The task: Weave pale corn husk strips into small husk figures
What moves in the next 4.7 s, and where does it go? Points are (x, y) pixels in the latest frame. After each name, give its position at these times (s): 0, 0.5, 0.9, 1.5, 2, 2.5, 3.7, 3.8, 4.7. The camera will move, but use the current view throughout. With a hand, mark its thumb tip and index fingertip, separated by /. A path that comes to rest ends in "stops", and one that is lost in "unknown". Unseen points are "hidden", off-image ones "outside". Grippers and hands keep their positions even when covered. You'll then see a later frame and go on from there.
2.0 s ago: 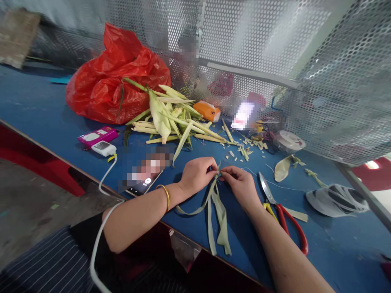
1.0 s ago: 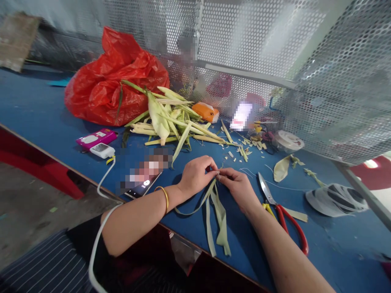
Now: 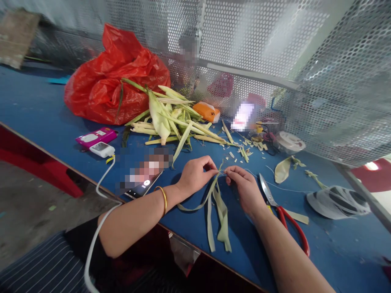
left hand: (217, 172)/(215, 172) (218, 167)/(212, 169) (217, 165)/(210, 167) (217, 166)/(211, 168) (207, 183)/(208, 170) (154, 186)/(132, 158) (234, 161)/(231, 174) (238, 163)/(231, 176) (237, 163)/(228, 169)
right hand: (225, 170)/(225, 175) (230, 169)/(231, 172) (227, 169)/(230, 174) (220, 173)/(218, 173) (219, 171)/(218, 177) (218, 174)/(217, 179) (231, 166)/(227, 170) (232, 165)/(229, 170) (234, 164)/(231, 169)

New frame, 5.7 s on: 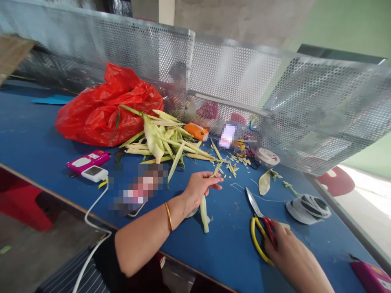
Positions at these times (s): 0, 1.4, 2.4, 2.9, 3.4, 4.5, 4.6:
bundle of pale corn husk strips: (204, 202) (203, 203) (203, 205) (203, 204) (205, 200) (217, 185) (219, 184)
scissors with red and yellow handles: (260, 218) (230, 214) (226, 214) (226, 215) (260, 206) (258, 209) (258, 209)
left hand: (221, 180)/(221, 178) (220, 176)/(224, 176) (217, 180)/(222, 181) (217, 181)/(220, 179) (216, 171)/(220, 173) (218, 164)/(228, 166) (217, 163)/(228, 164)
right hand: (269, 237)/(265, 223) (247, 216)/(226, 220) (233, 212)/(216, 211) (233, 214)/(218, 212) (261, 211)/(263, 203) (237, 166)/(239, 161) (231, 170)/(231, 169)

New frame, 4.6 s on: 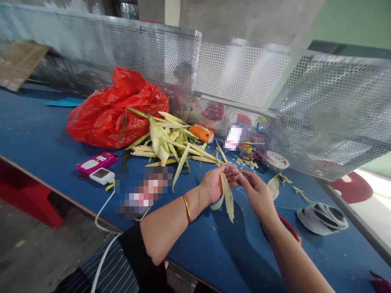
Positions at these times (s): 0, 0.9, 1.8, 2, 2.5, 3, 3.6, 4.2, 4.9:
bundle of pale corn husk strips: (225, 189) (245, 198) (242, 193) (237, 190) (233, 192) (230, 194) (233, 198) (227, 197) (241, 207)
left hand: (224, 166)/(236, 168) (234, 168)/(239, 174) (237, 175)/(239, 175) (238, 180)/(240, 175) (235, 183)/(242, 173) (235, 176)/(240, 179) (243, 187)/(246, 190) (229, 175)/(239, 179) (257, 205)/(258, 216)
right hand: (238, 175)/(238, 173) (239, 189)/(236, 190) (250, 192)/(245, 191) (256, 187)/(253, 183) (243, 197)/(239, 200) (236, 207)/(231, 208) (252, 184)/(247, 184) (251, 181)/(252, 190) (243, 187)/(241, 193)

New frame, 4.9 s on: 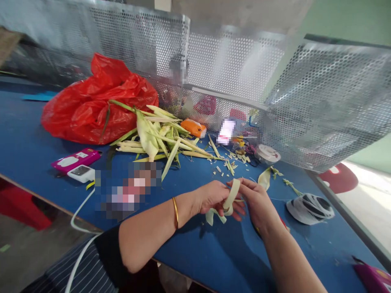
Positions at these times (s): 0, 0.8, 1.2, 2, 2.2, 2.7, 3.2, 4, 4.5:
bundle of pale corn husk strips: (229, 201) (216, 184) (219, 182) (216, 187) (215, 184) (219, 176) (227, 188) (213, 183) (215, 184)
left hand: (245, 199)/(245, 209) (221, 162)/(229, 165) (219, 161)/(229, 164) (220, 161)/(229, 163) (218, 160)/(229, 161) (227, 167)/(231, 168) (244, 190)/(242, 197) (220, 169)/(228, 170) (222, 169)/(231, 170)
right hand: (231, 181)/(229, 188) (220, 184)/(223, 188) (228, 180)/(229, 186) (217, 194)/(217, 198) (230, 180)/(230, 190) (236, 177)/(235, 188) (240, 177)/(236, 180) (220, 194)/(214, 195) (224, 193)/(210, 186)

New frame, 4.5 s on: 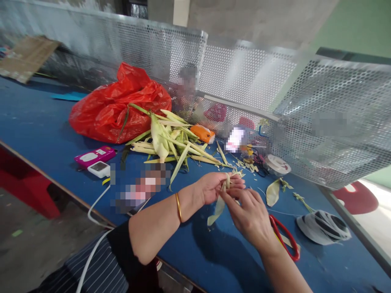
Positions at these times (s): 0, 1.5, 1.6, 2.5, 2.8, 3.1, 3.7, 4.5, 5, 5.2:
bundle of pale corn husk strips: (224, 190) (236, 189) (234, 185) (244, 200) (244, 203) (242, 198) (238, 192) (241, 192) stops
left hand: (231, 176)/(240, 177) (238, 180)/(246, 184) (237, 176)/(243, 181) (252, 204)/(251, 212) (248, 209)/(248, 214) (245, 204)/(246, 210) (241, 193)/(243, 198) (241, 191)/(250, 197) (242, 186)/(251, 197) (243, 186)/(252, 199)
right hand: (232, 200)/(219, 192) (242, 185)/(241, 195) (243, 184)/(244, 198) (249, 186)/(250, 198) (247, 188)/(251, 201) (250, 183)/(247, 191) (262, 183)/(259, 188) (256, 188)/(252, 190) stops

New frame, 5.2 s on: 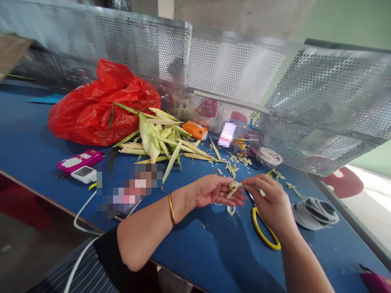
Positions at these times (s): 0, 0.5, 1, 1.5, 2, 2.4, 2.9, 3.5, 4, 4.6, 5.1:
bundle of pale corn husk strips: (234, 189) (231, 189) (229, 191) (235, 189) (231, 195) (224, 191) (223, 178) (224, 180) (232, 192) (229, 180) (222, 176)
left hand: (235, 181)/(244, 193) (238, 184)/(242, 193) (237, 182)/(238, 188) (236, 184)/(236, 187) (233, 183)/(231, 187) (237, 181)/(232, 186) (232, 177)/(232, 178) (230, 180)/(232, 180) (241, 193)/(240, 198) (234, 178)/(238, 179) (235, 175)/(233, 174)
right hand: (247, 183)/(242, 186) (242, 188)/(234, 181) (236, 187)/(232, 186) (247, 186)/(246, 187) (236, 207)/(228, 206) (217, 222)/(206, 217) (230, 181)/(227, 187) (234, 181)/(233, 189) (239, 180)/(236, 184) (246, 180)/(243, 187) (222, 188)/(222, 196)

